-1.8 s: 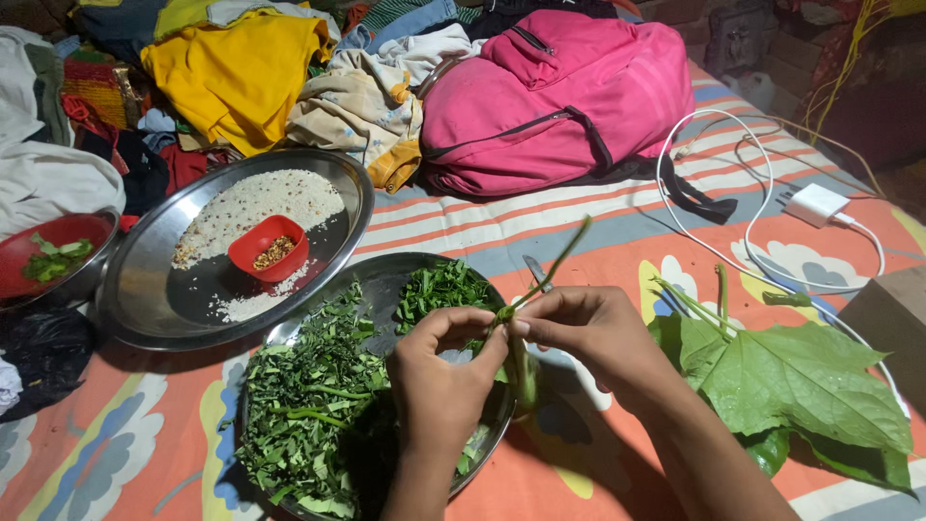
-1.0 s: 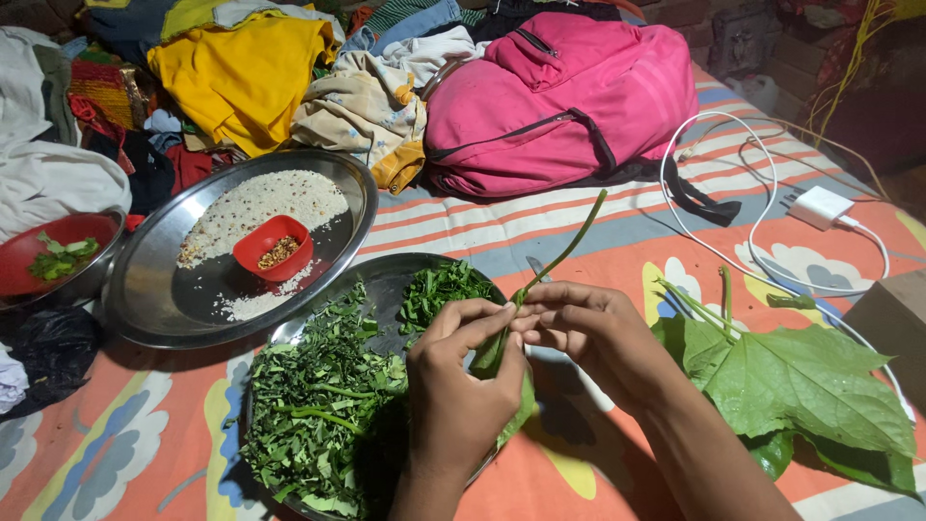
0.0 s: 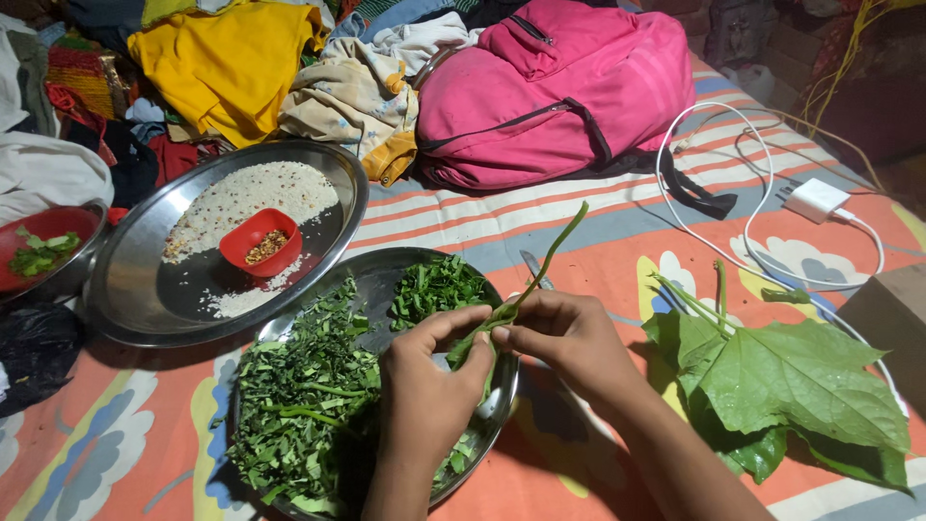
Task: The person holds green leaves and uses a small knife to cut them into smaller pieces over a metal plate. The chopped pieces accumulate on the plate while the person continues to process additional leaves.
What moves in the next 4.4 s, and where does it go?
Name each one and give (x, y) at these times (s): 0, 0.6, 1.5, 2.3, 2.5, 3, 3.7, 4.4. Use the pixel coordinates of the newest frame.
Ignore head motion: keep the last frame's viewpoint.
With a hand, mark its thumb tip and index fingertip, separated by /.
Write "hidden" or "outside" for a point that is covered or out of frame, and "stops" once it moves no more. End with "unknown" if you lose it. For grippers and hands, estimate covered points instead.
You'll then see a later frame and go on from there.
rolled green leaf: (486, 329) (383, 307) (365, 368) (295, 488) (270, 508) (268, 507) outside outside
small knife with red handle: (537, 275) (545, 295) (436, 348) (314, 417) (286, 433) (296, 454) (294, 497) (267, 502)
left hand: (485, 341)/(483, 313) (388, 290)/(372, 261) (372, 344)/(387, 324) (292, 447)/(297, 423) (273, 455)/(279, 427) (273, 465)/(282, 436) (244, 511)/(268, 484) (240, 511)/(263, 469)
right hand: (504, 336)/(498, 324) (542, 310)/(564, 284) (440, 325)/(431, 328) (304, 406)/(325, 435) (288, 409)/(296, 435) (295, 417)/(320, 449) (293, 444)/(325, 487) (276, 455)/(308, 489)

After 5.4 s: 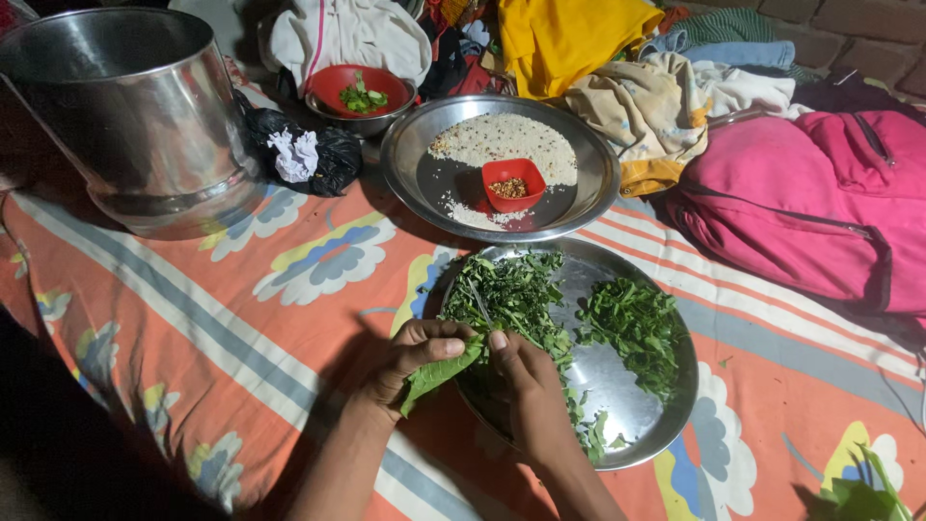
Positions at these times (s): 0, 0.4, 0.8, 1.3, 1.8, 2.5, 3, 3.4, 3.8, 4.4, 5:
rolled green leaf: (440, 369) (437, 375) (403, 361) (401, 350) (392, 339) (401, 327) (433, 308) (432, 304) (481, 309) (594, 330) (581, 324)
small knife with red handle: (501, 350) (495, 358) (580, 351) (508, 352) (514, 343) (508, 349) (538, 385) (545, 379) (573, 310) (644, 316) (627, 307)
left hand: (452, 349)/(467, 338) (447, 356)/(467, 347) (412, 330)/(435, 325) (401, 314)/(420, 314) (388, 303)/(403, 299) (394, 290)/(407, 287) (431, 276)/(443, 276) (430, 272)/(442, 270) (483, 277)/(489, 261) (607, 313)/(617, 308) (597, 303)/(607, 295)
right hand: (498, 336)/(497, 371) (501, 337)/(513, 382) (584, 303)/(586, 343) (497, 353)/(521, 380) (507, 351)/(518, 347) (507, 366)/(511, 350) (517, 408)/(539, 352) (524, 392)/(550, 366) (580, 324)/(579, 319) (655, 317)/(631, 335) (629, 305)/(616, 328)

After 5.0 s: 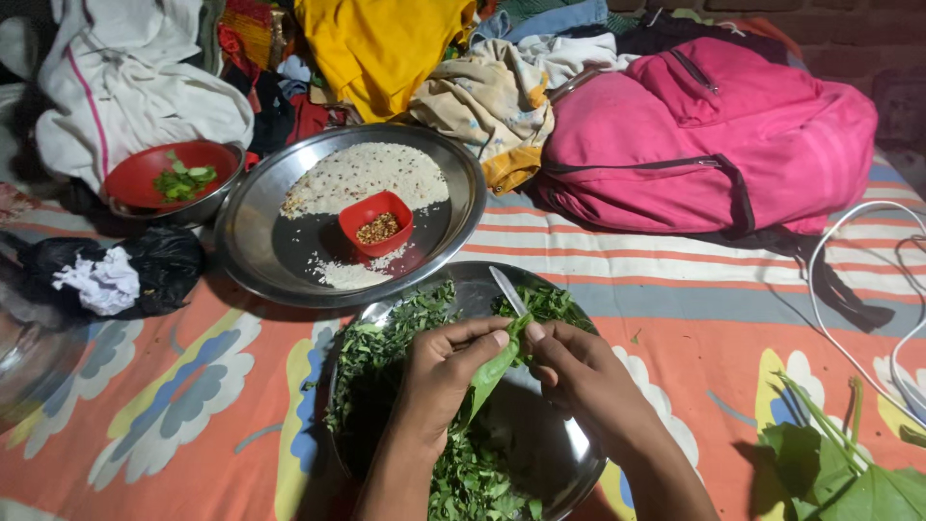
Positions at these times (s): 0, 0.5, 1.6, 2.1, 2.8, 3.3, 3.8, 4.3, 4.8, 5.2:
rolled green leaf: (493, 368) (494, 375) (514, 366) (510, 379) (507, 389) (497, 379) (502, 369) (495, 366) (497, 371) (485, 356)
small knife with red handle: (534, 331) (526, 332) (542, 327) (534, 328) (531, 340) (527, 330) (540, 325) (536, 326) (546, 316) (554, 319)
left hand: (502, 340)/(511, 325) (505, 343)/(514, 330) (521, 340)/(527, 329) (522, 340)/(523, 327) (519, 348)/(525, 336) (510, 342)/(519, 334) (511, 331)/(526, 326) (500, 328)/(522, 327) (506, 333)/(521, 333) (489, 318)/(499, 317)
right hand: (535, 330)/(532, 356) (528, 330)/(521, 362) (547, 309)/(527, 354) (540, 318)/(519, 344) (535, 331)/(518, 373) (534, 322)/(535, 370) (545, 308)/(524, 347) (543, 310)/(539, 360) (551, 303)/(539, 348) (543, 318)/(562, 320)

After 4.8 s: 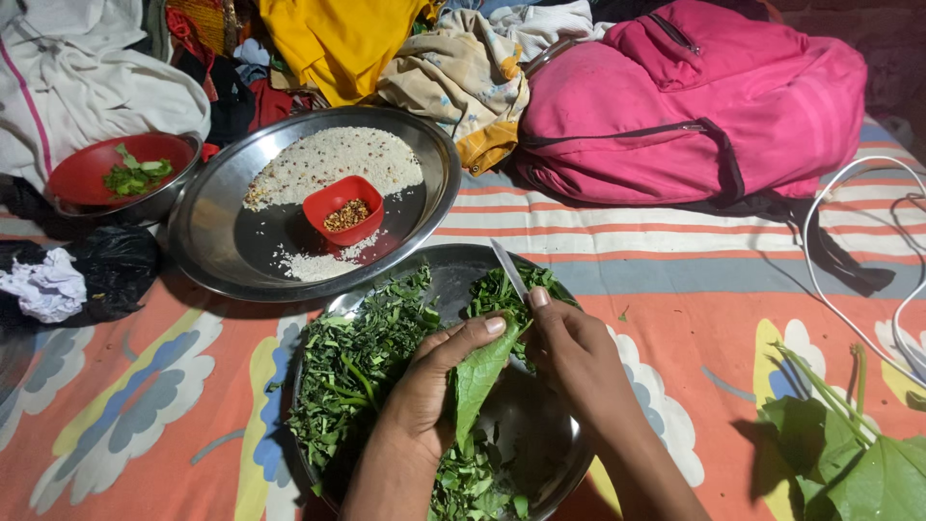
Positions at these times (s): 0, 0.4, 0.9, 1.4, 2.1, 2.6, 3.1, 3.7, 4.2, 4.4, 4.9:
rolled green leaf: (480, 368) (468, 352) (488, 358) (488, 360) (491, 364) (476, 356) (474, 364) (486, 364) (487, 362) (488, 363) (492, 369)
small knife with red handle: (532, 307) (540, 310) (540, 321) (543, 320) (550, 322) (530, 323) (509, 324) (521, 332) (524, 337) (515, 330) (523, 328)
left hand: (489, 326)/(506, 326) (471, 310)/(482, 310) (484, 313)/(495, 302) (491, 316)/(496, 301) (510, 331)/(510, 310) (489, 325)/(493, 307) (489, 328)/(499, 313) (504, 333)/(509, 319) (503, 329)/(505, 314) (504, 329)/(508, 312) (512, 337)/(512, 317)
right hand: (537, 292)/(526, 341) (529, 309)/(549, 311) (513, 323)/(507, 319) (515, 326)/(508, 327) (524, 320)/(524, 337) (512, 323)/(509, 321) (506, 319)/(504, 357) (524, 313)/(549, 368) (526, 313)/(509, 354) (523, 318)/(498, 343) (525, 312)/(506, 352)

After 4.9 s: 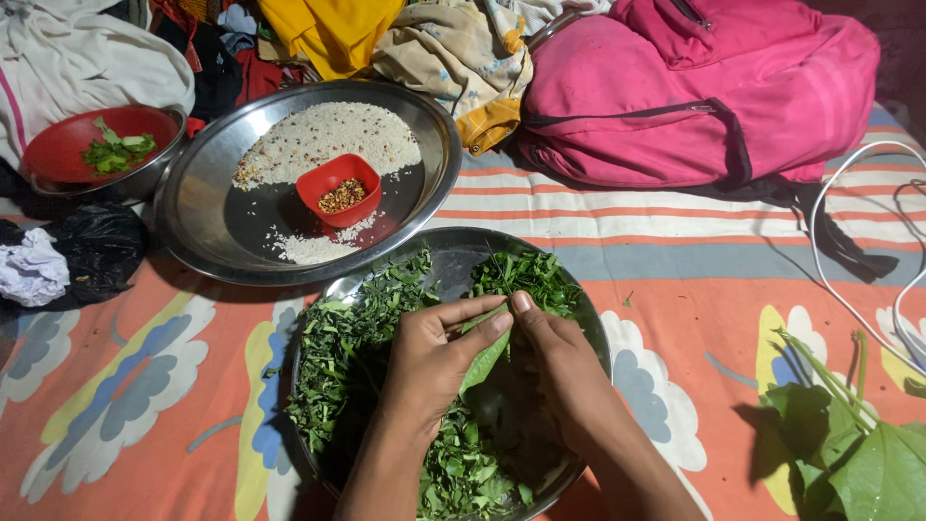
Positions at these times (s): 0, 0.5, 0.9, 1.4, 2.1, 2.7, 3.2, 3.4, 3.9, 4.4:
rolled green leaf: (488, 353) (485, 353) (487, 350) (482, 354) (486, 352) (483, 357) (489, 354) (491, 352) (488, 344) (482, 320)
small knife with red handle: (519, 311) (516, 311) (523, 305) (513, 308) (515, 307) (513, 309) (514, 310) (516, 308) (530, 299) (553, 289)
left hand: (508, 321)/(508, 300) (504, 322)/(505, 303) (502, 320)/(505, 303) (502, 319)/(505, 300) (505, 322)/(510, 309) (501, 319)/(507, 303) (509, 319)/(513, 308) (507, 320)/(514, 309) (499, 318)/(504, 303) (486, 298)/(487, 285)
right hand: (522, 295)/(502, 335) (521, 294)/(545, 351) (531, 292)/(546, 347) (518, 303)/(498, 334) (527, 291)/(533, 347) (517, 299)/(501, 342) (520, 294)/(500, 344) (522, 291)/(510, 346) (533, 283)/(536, 341) (541, 305)/(573, 308)

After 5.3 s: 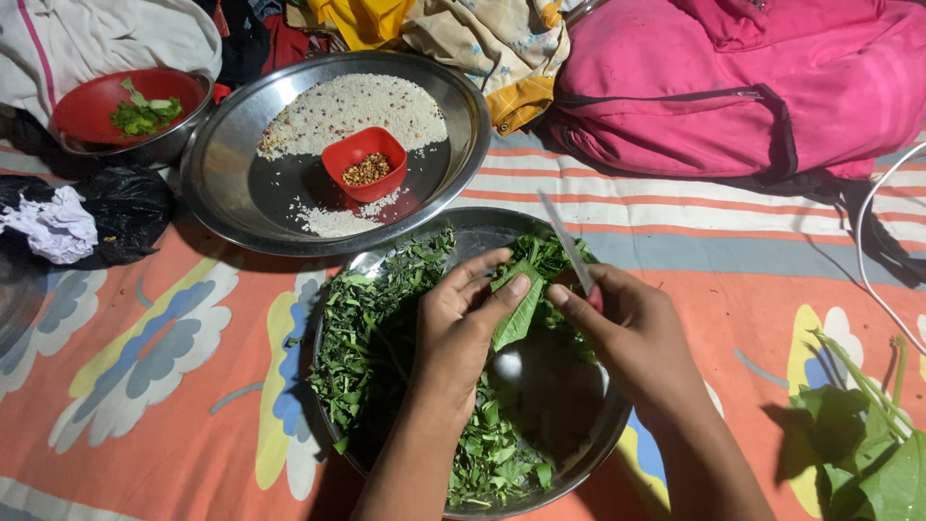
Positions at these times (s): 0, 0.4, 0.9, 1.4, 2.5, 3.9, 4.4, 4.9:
rolled green leaf: (518, 307) (520, 307) (523, 313) (532, 289) (534, 315) (514, 286) (538, 292) (529, 302)
small knife with red handle: (589, 285) (589, 290) (599, 288) (564, 291) (553, 281) (589, 281) (602, 268) (582, 284)
left hand: (522, 282)/(516, 259) (522, 284)/(527, 269) (517, 287)/(544, 283) (533, 286)/(543, 270) (537, 297)/(548, 279) (516, 273)/(521, 260) (543, 292)/(543, 271) (545, 294)/(548, 270)
right hand: (557, 294)/(556, 293) (544, 296)/(541, 290) (552, 288)/(550, 288) (598, 280)/(560, 293) (552, 283)/(566, 320) (571, 316)/(589, 262) (614, 288)/(609, 262) (589, 269)/(568, 304)

